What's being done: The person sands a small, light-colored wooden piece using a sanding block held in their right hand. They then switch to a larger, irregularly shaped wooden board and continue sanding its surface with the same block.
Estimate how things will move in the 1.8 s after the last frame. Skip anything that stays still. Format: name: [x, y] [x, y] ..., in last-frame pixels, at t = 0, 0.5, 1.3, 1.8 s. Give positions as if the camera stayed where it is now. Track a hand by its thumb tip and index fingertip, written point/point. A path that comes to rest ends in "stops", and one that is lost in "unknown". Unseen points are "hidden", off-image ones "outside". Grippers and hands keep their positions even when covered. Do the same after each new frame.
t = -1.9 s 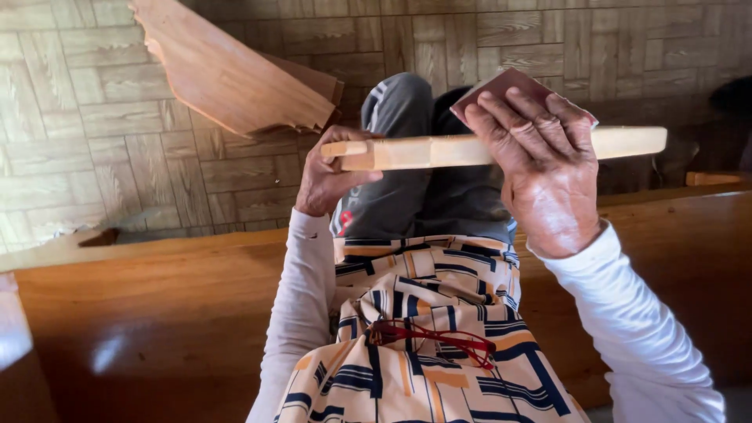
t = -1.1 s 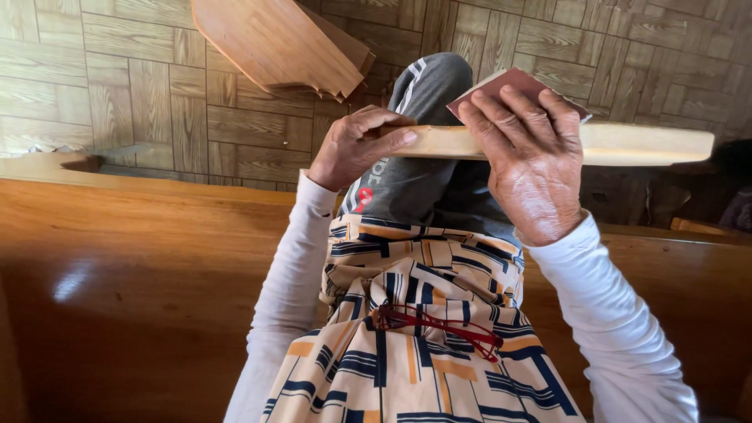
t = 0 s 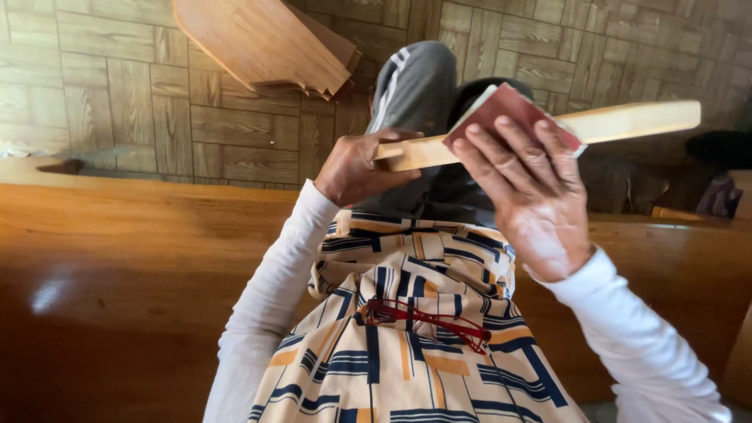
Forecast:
light shaped wooden board: [538, 134] [607, 145] [608, 140] [589, 147]
red sanding block: [511, 127] [598, 193] [659, 192] [660, 167]
left hand: [419, 177]/[418, 138] [509, 209]/[515, 166] [510, 194]/[517, 161] [508, 201]/[521, 164]
right hand: [518, 163]/[457, 137] [564, 227]/[539, 203] [672, 230]/[704, 176] [618, 197]/[582, 160]

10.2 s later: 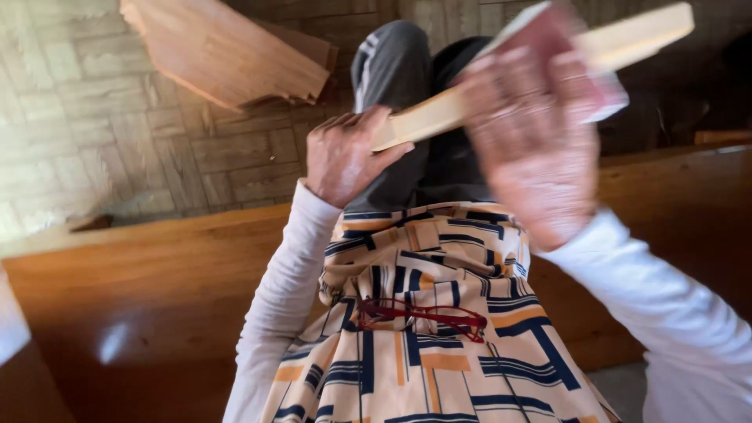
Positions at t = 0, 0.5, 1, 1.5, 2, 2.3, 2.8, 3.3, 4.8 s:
light shaped wooden board: [517, 85] [480, 78] [505, 65] [544, 73] [559, 75] [547, 64] [530, 79] [512, 85] [492, 78]
red sanding block: [552, 65] [575, 28] [541, 59] [507, 102] [538, 78] [549, 107] [562, 72] [705, 39] [636, 30]
left hand: [411, 145]/[385, 118] [387, 126]/[367, 91] [410, 122]/[382, 82] [428, 123]/[414, 94] [448, 126]/[426, 95] [437, 123]/[421, 88] [442, 123]/[423, 89] [425, 123]/[411, 89] [438, 109]/[400, 74]
right hand: [498, 104]/[465, 81] [526, 68]/[501, 27] [489, 106]/[457, 68] [459, 145]/[434, 106] [489, 115]/[454, 78] [527, 153]/[493, 98] [509, 112]/[484, 78] [609, 63]/[595, 22] [635, 65]/[606, 19]

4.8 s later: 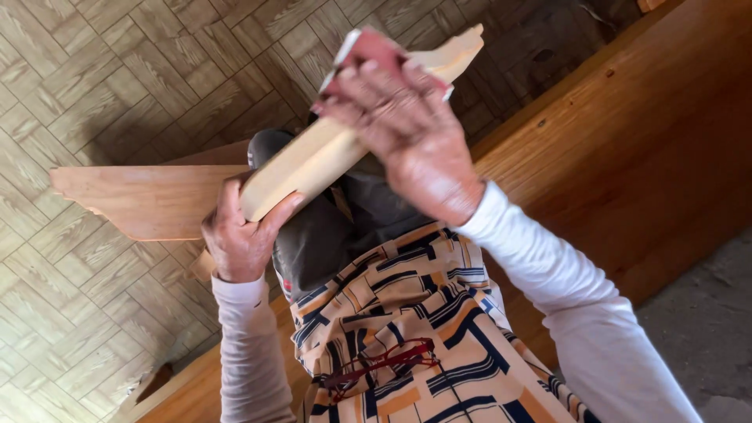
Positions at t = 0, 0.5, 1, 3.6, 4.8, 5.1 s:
light shaped wooden board: [329, 147] [361, 136] [367, 123] [371, 107] [282, 158] [234, 162]
red sanding block: [378, 76] [414, 59] [451, 38] [553, 18] [372, 16] [359, 49]
left hand: [299, 198]/[251, 193] [331, 171]/[283, 142] [313, 177]/[267, 151] [354, 146]/[314, 114] [331, 168]/[301, 135] [330, 198]/[329, 179]
right hand: [400, 98]/[349, 84] [409, 105]/[343, 85] [438, 73]/[408, 37] [525, 35]/[495, 4] [422, 40]/outside [425, 79]/[356, 48]

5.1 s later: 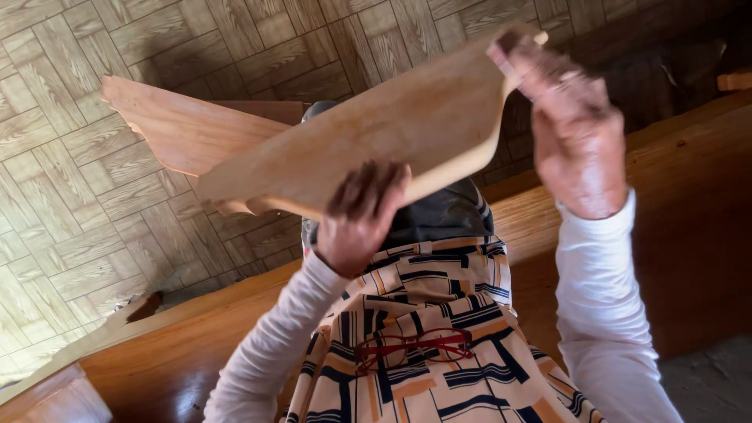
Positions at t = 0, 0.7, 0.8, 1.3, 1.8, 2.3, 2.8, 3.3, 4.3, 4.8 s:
light shaped wooden board: [376, 135] [383, 174] [383, 174] [383, 174] [383, 174] [383, 174] [326, 196] [316, 201] [299, 178] [262, 164]
red sanding block: [517, 59] [436, 124] [388, 181] [391, 223] [391, 223] [418, 178] [432, 155] [471, 101] [519, 75] [471, 101]
left hand: [393, 185]/[404, 168] [425, 106]/[421, 90] [436, 58]/[444, 46] [340, 6]/outside [432, 116]/[453, 105] [428, 130]/[441, 118] [364, 130]/[370, 109] [387, 131]/[391, 103] stops
right hand: [544, 102]/[500, 54] [418, 166]/[417, 132] [390, 218]/[385, 181] [355, 252]/[359, 250] [315, 347]/[313, 351] [368, 167]/[379, 145] [425, 181]/[424, 159] [485, 117]/[487, 93] [512, 90]/[530, 51] [490, 127]/[473, 83]

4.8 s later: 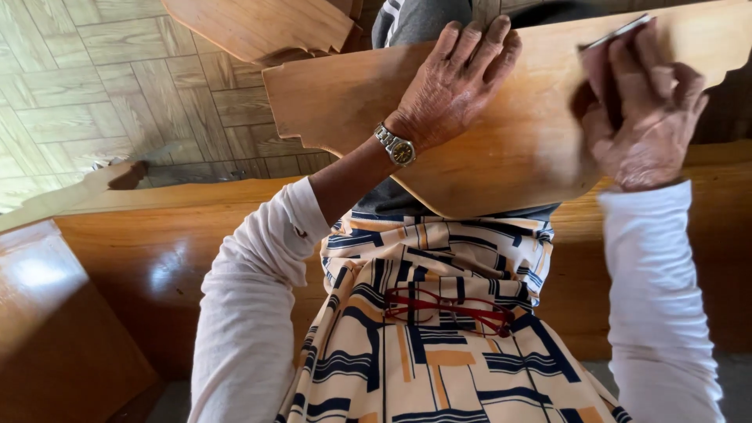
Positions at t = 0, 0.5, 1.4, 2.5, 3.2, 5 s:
light shaped wooden board: [499, 118] [425, 121] [436, 121] [460, 123] [539, 137] [726, 175]
red sanding block: [617, 61] [613, 55] [625, 42] [697, 47] [610, 116] hidden
left hand: [487, 70]/[511, 36] [491, 69]/[510, 37] [494, 68]/[513, 38] [491, 69]/[510, 44] [556, 84]/[545, 65] [544, 96]/[572, 61]
right hand: [612, 100]/[625, 35] [605, 84]/[618, 34] [616, 74]/[637, 16] [681, 58]/[704, 8] [593, 128]/[622, 85] unknown

